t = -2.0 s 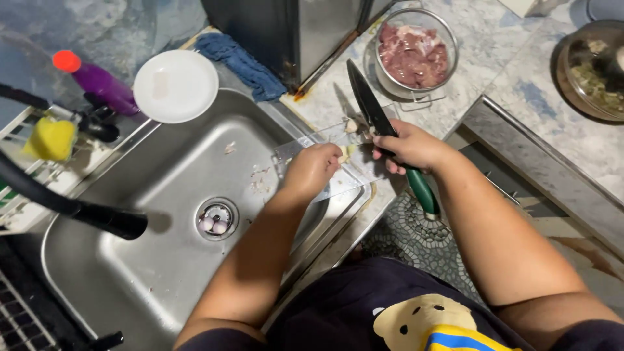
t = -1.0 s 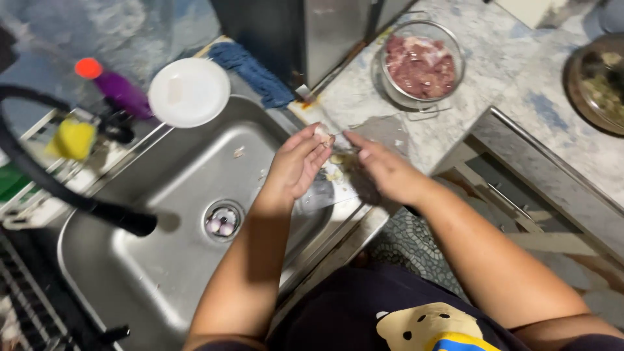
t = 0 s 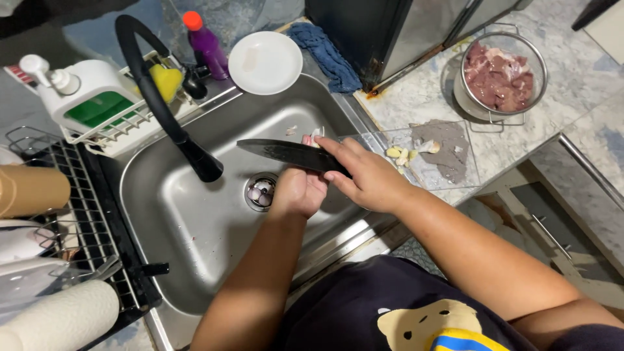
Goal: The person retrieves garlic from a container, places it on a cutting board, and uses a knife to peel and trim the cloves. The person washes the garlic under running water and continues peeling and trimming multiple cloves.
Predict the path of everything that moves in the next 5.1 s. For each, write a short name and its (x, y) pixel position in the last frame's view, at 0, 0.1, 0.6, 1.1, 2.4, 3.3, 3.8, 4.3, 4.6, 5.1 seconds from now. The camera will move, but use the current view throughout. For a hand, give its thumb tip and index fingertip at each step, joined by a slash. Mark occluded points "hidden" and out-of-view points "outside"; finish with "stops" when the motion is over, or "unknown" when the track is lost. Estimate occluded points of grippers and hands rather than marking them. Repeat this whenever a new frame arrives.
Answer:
green-handled kitchen knife: (317, 160) (317, 159) (326, 153) (331, 150) (349, 121) (337, 149) (336, 150) (343, 164) (338, 173) (354, 176)
plump garlic clove: (317, 137) (317, 137) (324, 136) (327, 135) (332, 148) (322, 146) (312, 147) (294, 149) (287, 154) (303, 158)
left hand: (302, 142)/(313, 137) (304, 142)/(315, 137) (314, 140)/(330, 136) (315, 139)/(327, 134) (323, 147)/(329, 138) (323, 150)/(317, 139) (313, 152)/(314, 136) (288, 151)/(288, 135) (283, 157)/(282, 141) (307, 161)/(301, 150)
right hand: (328, 178)/(318, 137) (328, 177)/(320, 135) (330, 168)/(328, 135) (336, 168)/(331, 126) (359, 128)/(348, 133) (343, 145)/(326, 149) (339, 139)/(326, 153) (340, 146)/(334, 136) (334, 157)/(326, 175) (341, 194)/(348, 178)

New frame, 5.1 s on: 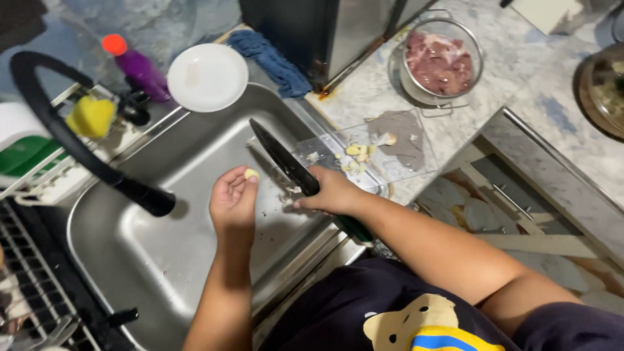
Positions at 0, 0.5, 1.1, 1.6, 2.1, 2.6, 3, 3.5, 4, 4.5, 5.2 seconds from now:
green-handled kitchen knife: (307, 182) (431, 152) (438, 140) (289, 165) (242, 193) (239, 185) (240, 186) (241, 181) (247, 163) (252, 178) (264, 171)
plump garlic clove: (252, 175) (313, 168) (377, 162) stops
small garlic clove: (387, 138) (387, 138) (381, 125) (321, 141) (241, 162) (248, 158) (249, 157) (245, 158) (247, 161) (250, 165) (249, 169)
left hand: (254, 178)/(247, 168) (383, 162)/(383, 154) (380, 131)/(379, 125) (278, 161)/(281, 150) (230, 171)/(234, 160) (230, 167)/(237, 157) (231, 165)/(240, 157) (234, 169)/(235, 158) (243, 172)/(241, 162) stops
right hand: (297, 203)/(302, 186) (424, 152)/(417, 152) (432, 146)/(418, 134) (309, 172)/(291, 142) (263, 207)/(241, 164) (264, 201)/(241, 163) (263, 203)/(240, 164) (265, 198)/(243, 164) (269, 182)/(249, 152) (271, 193)/(256, 147) (270, 174)/(253, 161)

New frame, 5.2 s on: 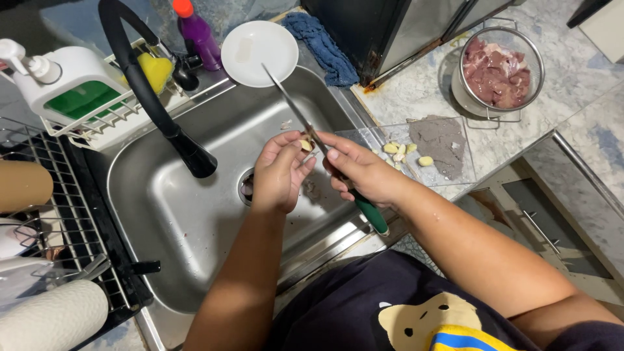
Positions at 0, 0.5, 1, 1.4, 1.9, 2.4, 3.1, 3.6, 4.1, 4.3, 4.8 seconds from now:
green-handled kitchen knife: (322, 148) (326, 144) (325, 166) (338, 173) (515, 163) (515, 173) (506, 169) (504, 172) (474, 156) (475, 164) (472, 163)
small garlic clove: (305, 144) (299, 140) (270, 153) (322, 155) (385, 158) (444, 160) stops
left hand: (297, 145)/(296, 135) (289, 147)/(289, 133) (264, 152)/(264, 148) (277, 159)/(275, 153) (450, 171)/(453, 165) (452, 143)/(451, 144) (418, 129)/(419, 120) (365, 122)/(357, 118) (398, 138)/(421, 142) (381, 146)/(400, 147) (374, 132)/(380, 126)
right hand: (329, 152)/(311, 137) (333, 147)/(318, 130) (329, 154)/(321, 138) (330, 174)/(326, 178) (504, 160)/(488, 153) (509, 172)/(493, 164) (501, 168)/(486, 162) (497, 169)/(481, 164) (466, 160)/(454, 153) stops

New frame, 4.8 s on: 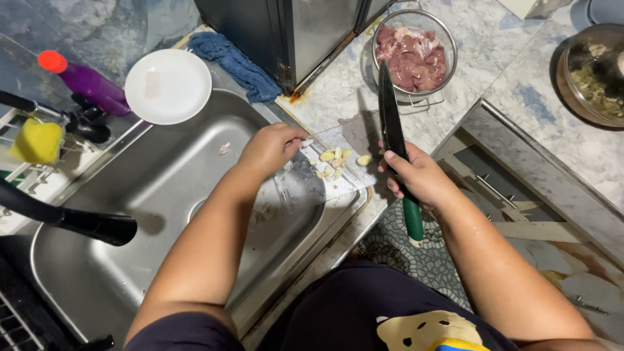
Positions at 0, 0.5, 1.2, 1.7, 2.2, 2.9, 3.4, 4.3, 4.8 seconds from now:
green-handled kitchen knife: (396, 151) (383, 153) (377, 165) (353, 192) (341, 185) (344, 176) (343, 171) (345, 182) (365, 176)
left hand: (299, 142)/(304, 135) (282, 178)/(286, 172) (253, 186)/(261, 182) (303, 183)/(304, 179) (306, 183)/(305, 178) (312, 124)/(306, 105) (334, 117)/(336, 95) (345, 150)/(351, 143) (323, 143)/(326, 135)
right hand: (388, 155)/(380, 148) (373, 158)/(366, 153) (369, 169)/(365, 166) (361, 199)/(354, 187) (350, 190)/(339, 181) (357, 197)/(338, 178) (356, 193)/(339, 173) (359, 195)/(347, 178) (365, 184)/(359, 177)

